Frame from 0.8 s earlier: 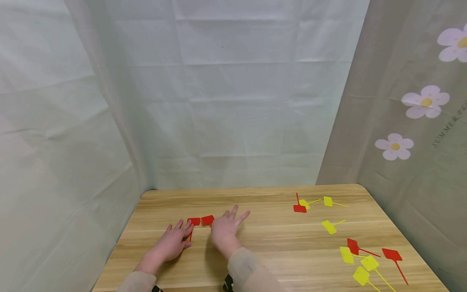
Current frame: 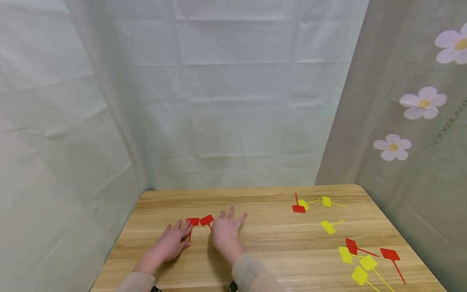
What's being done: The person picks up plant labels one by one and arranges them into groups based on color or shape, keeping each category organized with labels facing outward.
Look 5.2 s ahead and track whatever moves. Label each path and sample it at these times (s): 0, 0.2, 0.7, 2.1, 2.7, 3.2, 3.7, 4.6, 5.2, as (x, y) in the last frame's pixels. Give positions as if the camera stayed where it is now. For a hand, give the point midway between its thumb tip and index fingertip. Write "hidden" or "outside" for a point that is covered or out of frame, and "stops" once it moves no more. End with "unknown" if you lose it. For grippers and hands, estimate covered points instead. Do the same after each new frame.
right hand: (208, 231) (205, 233) (198, 238) (203, 235) (224, 227) (229, 225) (259, 217) (293, 207) (287, 209)

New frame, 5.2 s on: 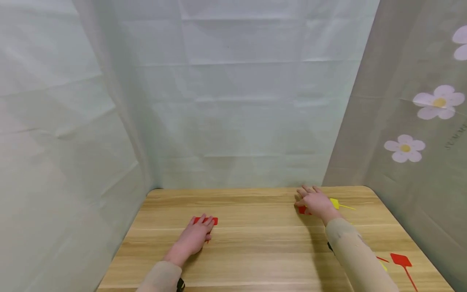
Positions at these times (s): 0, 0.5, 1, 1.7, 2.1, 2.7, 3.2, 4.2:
red plant label: (304, 209) (304, 209) (304, 209) (303, 209) (302, 210) (299, 209) (276, 201) (232, 212)
right hand: (293, 210) (295, 211) (296, 211) (295, 211) (296, 210) (291, 206) (271, 200) (228, 215)

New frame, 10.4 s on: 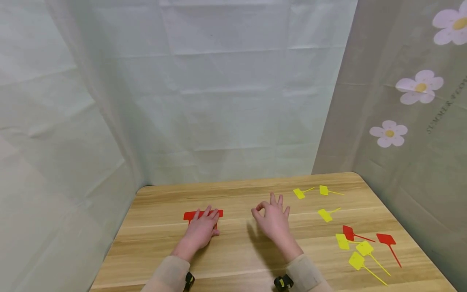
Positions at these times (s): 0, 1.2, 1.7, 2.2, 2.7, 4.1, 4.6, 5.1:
red plant label: (386, 239) (386, 239) (386, 239) (383, 238) (383, 240) (384, 238) (365, 228) (346, 218)
right hand: (247, 213) (380, 237) unknown

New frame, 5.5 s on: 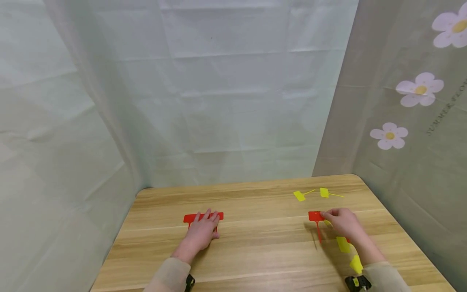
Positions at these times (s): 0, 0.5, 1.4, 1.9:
red plant label: (316, 216) (282, 214) (240, 210) (234, 210)
right hand: (315, 217) (280, 216) (238, 213) (231, 212)

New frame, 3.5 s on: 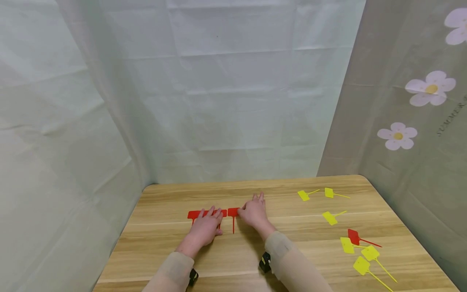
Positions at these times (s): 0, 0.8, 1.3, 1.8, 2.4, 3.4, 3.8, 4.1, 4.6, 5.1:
right hand: (233, 215) (233, 215) (233, 215) (233, 215) (232, 215) (233, 215) (233, 215) (235, 211) (252, 210) (261, 212)

